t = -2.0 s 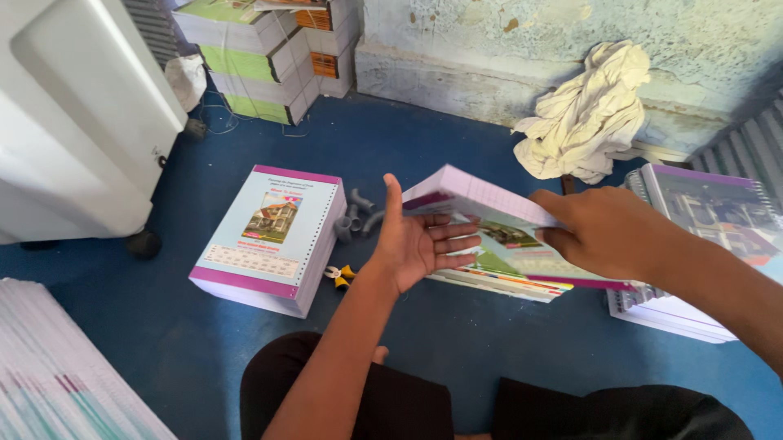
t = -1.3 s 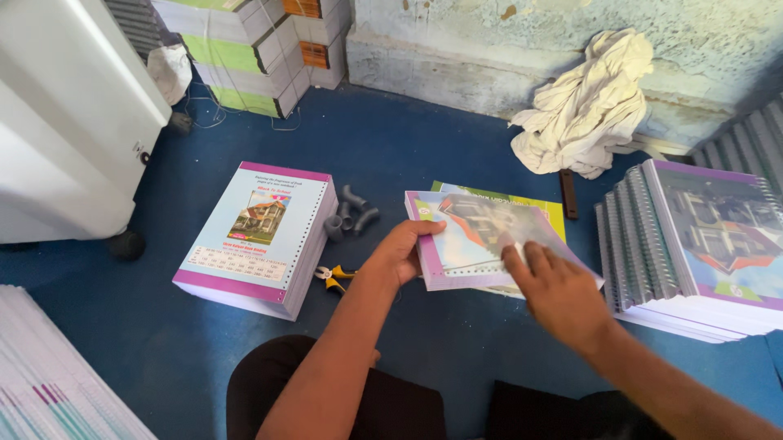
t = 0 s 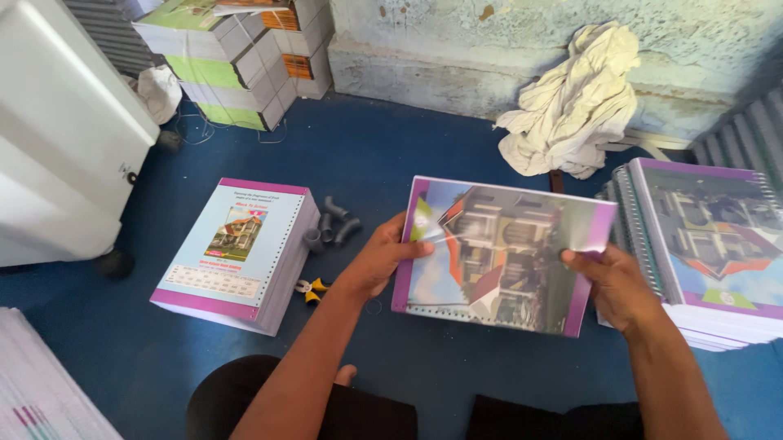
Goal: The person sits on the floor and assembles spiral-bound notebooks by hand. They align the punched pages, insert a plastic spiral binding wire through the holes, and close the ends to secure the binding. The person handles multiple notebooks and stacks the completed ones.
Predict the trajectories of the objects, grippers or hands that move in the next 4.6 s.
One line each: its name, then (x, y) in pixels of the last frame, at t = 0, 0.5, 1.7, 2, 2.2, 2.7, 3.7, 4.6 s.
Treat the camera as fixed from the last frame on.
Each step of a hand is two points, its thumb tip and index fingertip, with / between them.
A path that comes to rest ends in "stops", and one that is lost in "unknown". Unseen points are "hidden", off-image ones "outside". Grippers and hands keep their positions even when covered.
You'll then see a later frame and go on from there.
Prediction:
purple-edged punched notebook with clear cover: (502, 255) (522, 234) (525, 231) (521, 231) (521, 228) (506, 239) (496, 254) (495, 258)
left hand: (430, 250)/(434, 217) (437, 242)/(438, 208) (437, 235)/(429, 217) (433, 242)/(422, 216) (430, 239)/(423, 217) (435, 241)/(429, 219) (433, 250)/(428, 238) (435, 256)/(429, 233)
right hand: (568, 253)/(564, 240) (577, 250)/(580, 232) (568, 259)/(584, 235) (559, 263)/(576, 239) (560, 259)/(571, 240) (561, 259)/(565, 235) (549, 263)/(554, 253) (547, 270)/(579, 236)

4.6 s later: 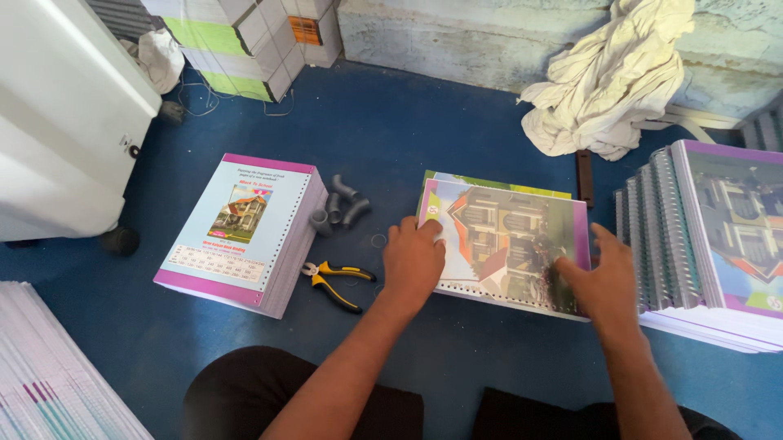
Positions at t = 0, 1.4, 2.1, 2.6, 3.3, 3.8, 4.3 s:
translucent gray spiral binding coil: (321, 221) hidden hidden (382, 265) (487, 322) (507, 336) (502, 329)
left hand: (442, 245)/(436, 219) (339, 221)/(325, 207) (328, 226)/(320, 221) (393, 276)/(382, 242) (488, 344)/(481, 307) (491, 346)/(483, 323) (462, 335)/(461, 327)
right hand: (561, 263)/(599, 228) (504, 258)/(508, 250) (504, 260)/(507, 254) (501, 269)/(500, 254) (534, 325)/(514, 322) (558, 321)/(560, 342) (584, 309)/(580, 327)

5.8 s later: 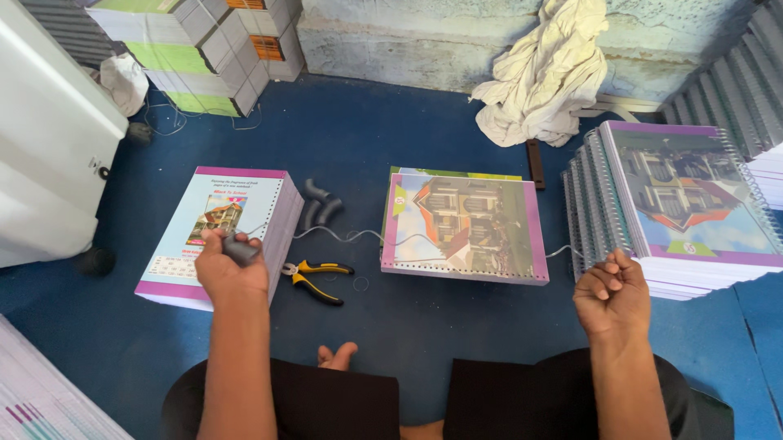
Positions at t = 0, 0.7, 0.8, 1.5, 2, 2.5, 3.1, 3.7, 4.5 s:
translucent gray spiral binding coil: (410, 237) (460, 267) (459, 254) (422, 242) (471, 264) (448, 294) (455, 290) (472, 278) (481, 274)
left hand: (207, 231)/(222, 231) (414, 258)/(416, 278) (390, 248)/(396, 263) (227, 225)/(241, 239) (441, 275)/(443, 271) (454, 281)/(460, 278) (467, 299)/(469, 291) (457, 290)/(440, 278) (411, 281)/(427, 289)
right hand: (618, 249)/(618, 260) (567, 246)/(569, 260) (589, 245)/(593, 258) (627, 253)/(628, 261) (542, 246)/(540, 264) (492, 280)/(487, 273) (474, 289)/(468, 277) (510, 267)/(504, 270) (546, 255)/(538, 258)

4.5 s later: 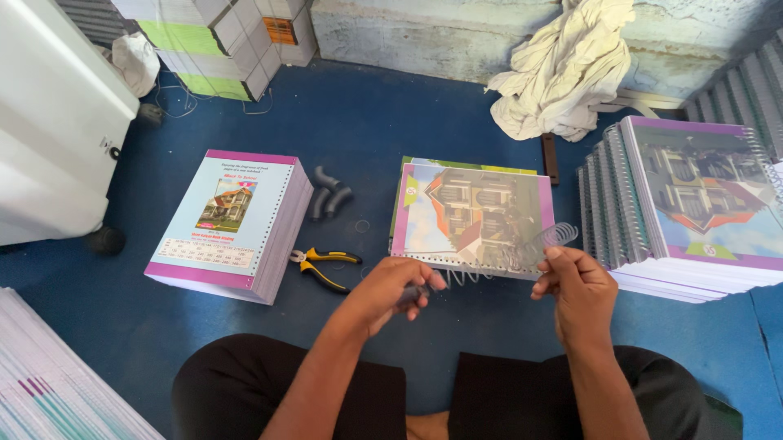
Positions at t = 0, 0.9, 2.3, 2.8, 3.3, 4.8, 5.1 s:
translucent gray spiral binding coil: (489, 269) (422, 223) (491, 256) (480, 264) (482, 260) (461, 233) (441, 227)
left hand: (418, 273)/(434, 282) (220, 208)/(233, 211) (456, 275)/(465, 280) (466, 287)/(471, 279) (479, 298)/(464, 275) (347, 215)/(352, 229) (264, 211)/(272, 218)
right hand: (556, 252)/(547, 254) (611, 244)/(604, 246) (531, 252)/(537, 231) (476, 284)/(471, 268) (483, 282)/(477, 276) (575, 240)/(567, 241) (613, 235)/(606, 234)

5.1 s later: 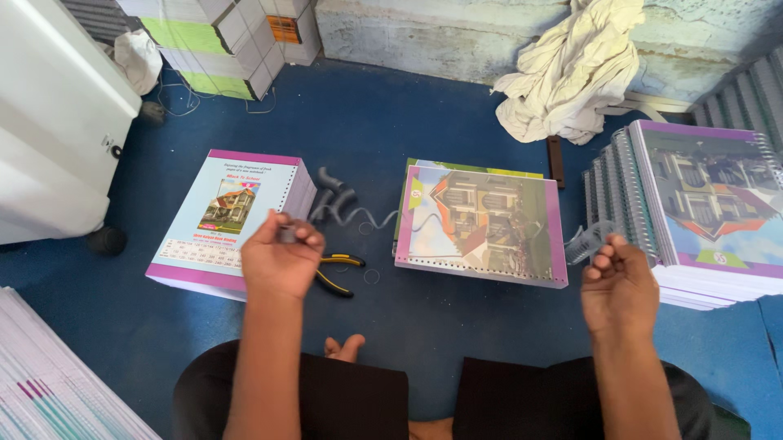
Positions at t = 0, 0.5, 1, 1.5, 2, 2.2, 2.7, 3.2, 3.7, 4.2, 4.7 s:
translucent gray spiral binding coil: (447, 230) (425, 234) (468, 217) (502, 241) (493, 236) (497, 236) (499, 236) (505, 236) (506, 236) (492, 249) (442, 229)
left hand: (269, 212)/(277, 218) (176, 243)/(188, 241) (274, 207)/(273, 213) (444, 275)/(448, 286) (451, 282)/(459, 289) (454, 284)/(460, 293) (466, 291)/(462, 292) (462, 281)/(466, 291) (456, 276)/(459, 293) (389, 233)/(393, 246) (263, 207)/(269, 219)
right hand: (621, 240)/(614, 239) (661, 241)/(659, 240) (643, 227)/(638, 225) (532, 240)/(527, 231) (502, 272)/(509, 261) (481, 288)/(477, 279) (479, 287)/(472, 286) (482, 284)/(478, 276) (484, 284)/(481, 279) (566, 249)/(554, 258) (603, 247)/(594, 250)

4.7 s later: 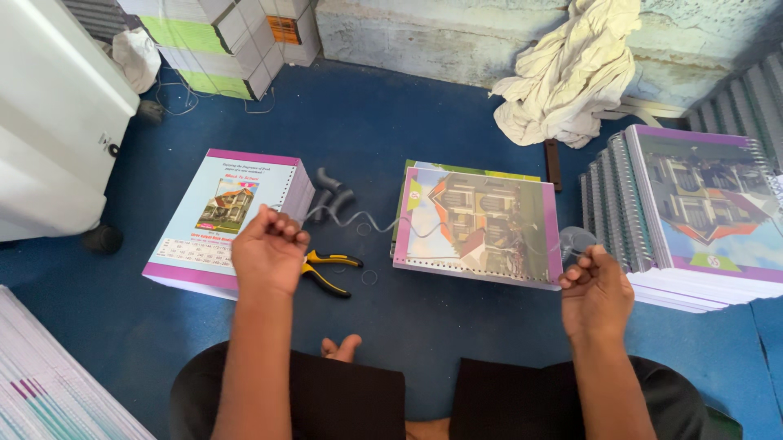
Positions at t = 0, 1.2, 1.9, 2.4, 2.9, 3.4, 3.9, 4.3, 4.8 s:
translucent gray spiral binding coil: (440, 230) (469, 236) (475, 239) (446, 262) (415, 281) (404, 284) (400, 278) (409, 279) (409, 278)
left hand: (261, 206)/(267, 219) (404, 231)/(407, 256) (437, 255)/(428, 236) (386, 247)/(378, 266) (390, 270)/(389, 276) (426, 287)/(432, 275) (416, 279)/(426, 250) (425, 290)/(433, 258) (431, 281)/(435, 261)
right hand: (599, 248)/(590, 252) (485, 247)/(484, 243) (417, 280)/(413, 269) (458, 272)/(446, 273) (435, 283)/(434, 282) (409, 291)/(409, 286) (441, 271)/(436, 272) stops

